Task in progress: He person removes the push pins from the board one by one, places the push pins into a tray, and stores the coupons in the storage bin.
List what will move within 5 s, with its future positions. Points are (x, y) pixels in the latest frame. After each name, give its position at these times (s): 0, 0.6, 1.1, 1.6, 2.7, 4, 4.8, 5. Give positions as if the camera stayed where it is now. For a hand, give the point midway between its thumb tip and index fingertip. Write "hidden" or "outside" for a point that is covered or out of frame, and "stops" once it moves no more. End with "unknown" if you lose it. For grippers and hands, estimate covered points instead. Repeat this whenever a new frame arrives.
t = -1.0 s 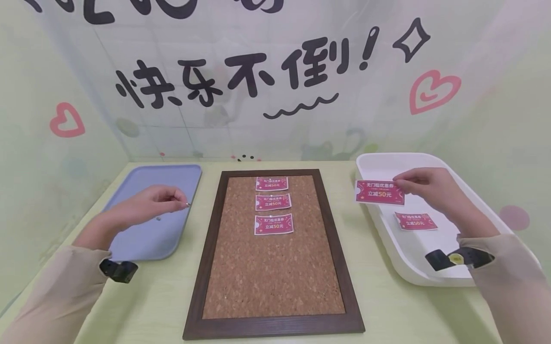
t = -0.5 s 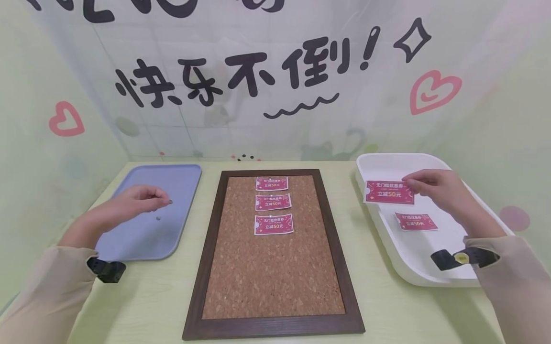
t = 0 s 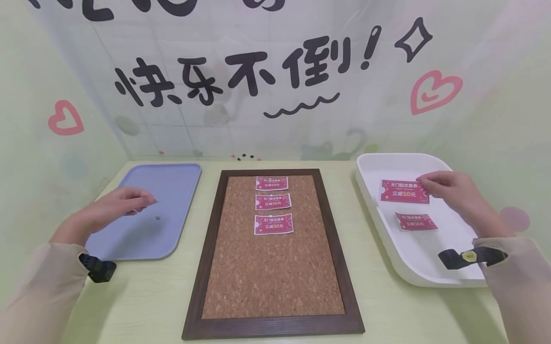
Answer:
pink coupon: (405, 192) (413, 191) (416, 193) (418, 200) (416, 210) (415, 212) stops
small metal push pin: (156, 202) (147, 203) (141, 203) (136, 206) (141, 213) (145, 218) stops
left hand: (151, 202) (144, 203) (138, 205) (134, 212) (133, 217) (139, 223) (139, 212) (149, 207)
right hand: (422, 181) (429, 181) (428, 180) (429, 189) (428, 199) (432, 204) (417, 190) (403, 187)

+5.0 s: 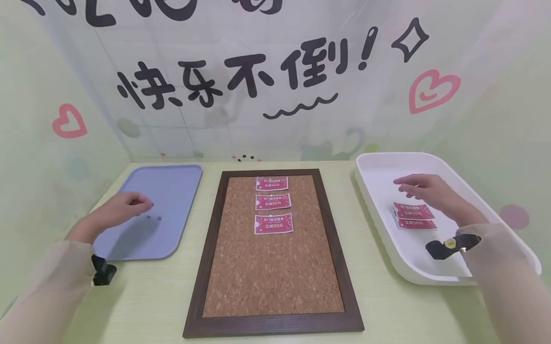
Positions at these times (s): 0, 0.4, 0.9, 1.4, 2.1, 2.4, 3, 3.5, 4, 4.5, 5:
left hand: (151, 208) (174, 202) (207, 207) (231, 215) (258, 215) (264, 213) (270, 214) stops
right hand: (402, 186) (373, 189) (342, 198) (318, 208) (296, 214) (293, 211) (289, 213) (289, 217) stops

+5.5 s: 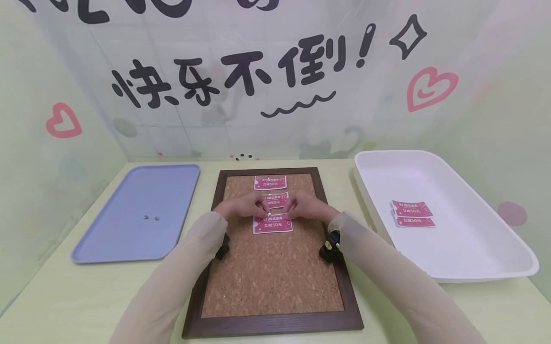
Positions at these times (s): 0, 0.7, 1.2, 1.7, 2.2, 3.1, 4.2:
pink coupon: (273, 223) (273, 223) (273, 223) (273, 223) (273, 224) (272, 219) (291, 199)
small metal push pin: (269, 214) (269, 214) (269, 214) (269, 214) (269, 213) (264, 207) (247, 198)
left hand: (268, 215) (269, 214) (269, 214) (269, 215) (268, 215) (264, 207) (245, 200)
right hand: (285, 216) (285, 216) (285, 215) (284, 216) (284, 216) (283, 208) (305, 190)

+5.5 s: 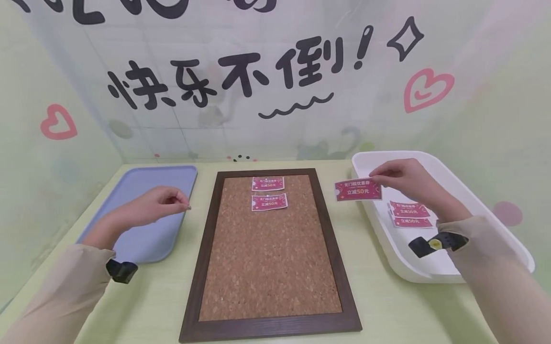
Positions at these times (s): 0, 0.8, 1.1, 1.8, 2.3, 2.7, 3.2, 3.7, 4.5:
pink coupon: (358, 189) (381, 187) (388, 186) (397, 188) (399, 189) (406, 192) (407, 198) stops
small metal push pin: (189, 208) (156, 212) (149, 213) (136, 218) (136, 214) (133, 212) (134, 217) (136, 221) (137, 220)
left hand: (187, 209) (152, 213) (144, 214) (133, 221) (134, 216) (130, 216) (129, 222) (132, 225) (126, 211)
right hand: (374, 178) (399, 176) (406, 175) (416, 177) (416, 178) (420, 181) (420, 190) (419, 192) (406, 176)

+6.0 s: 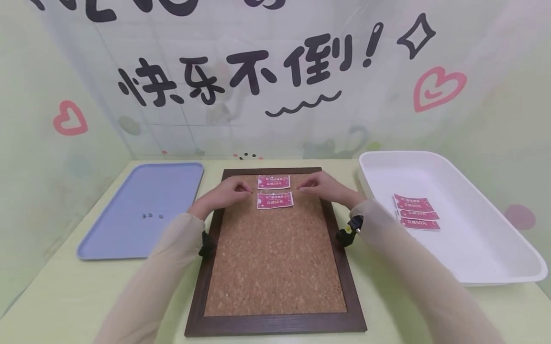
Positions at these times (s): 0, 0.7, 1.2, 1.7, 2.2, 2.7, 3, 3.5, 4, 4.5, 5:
left hand: (251, 194) (271, 193) (273, 193) (273, 194) (273, 195) (274, 194) (274, 195) (273, 196) (273, 196) (272, 196) (272, 191)
right hand: (300, 189) (290, 192) (289, 194) (288, 195) (288, 195) (288, 195) (288, 195) (287, 194) (288, 194) (288, 193) (288, 188)

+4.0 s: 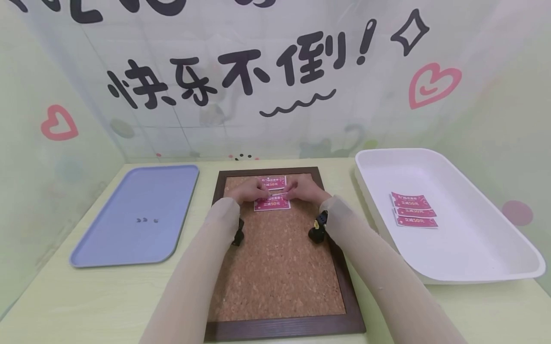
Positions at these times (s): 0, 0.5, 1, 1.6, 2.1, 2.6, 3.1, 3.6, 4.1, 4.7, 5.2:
pink coupon: (272, 203) (273, 203) (274, 200) (274, 190) (281, 179) (294, 170) (321, 167) (349, 170) (368, 171) (392, 174) (406, 178)
small metal push pin: (270, 195) (269, 194) (268, 189) (263, 182) (262, 179) (247, 172) (218, 174) (189, 183) (163, 193) (149, 200) (142, 204)
left hand: (269, 197) (268, 198) (268, 192) (265, 182) (259, 176) (244, 175) (215, 176) (185, 185) (160, 195) (146, 202) (139, 205)
right hand: (284, 195) (284, 194) (284, 189) (284, 178) (290, 168) (308, 158) (336, 155) (366, 158) (388, 161) (415, 164) (427, 168)

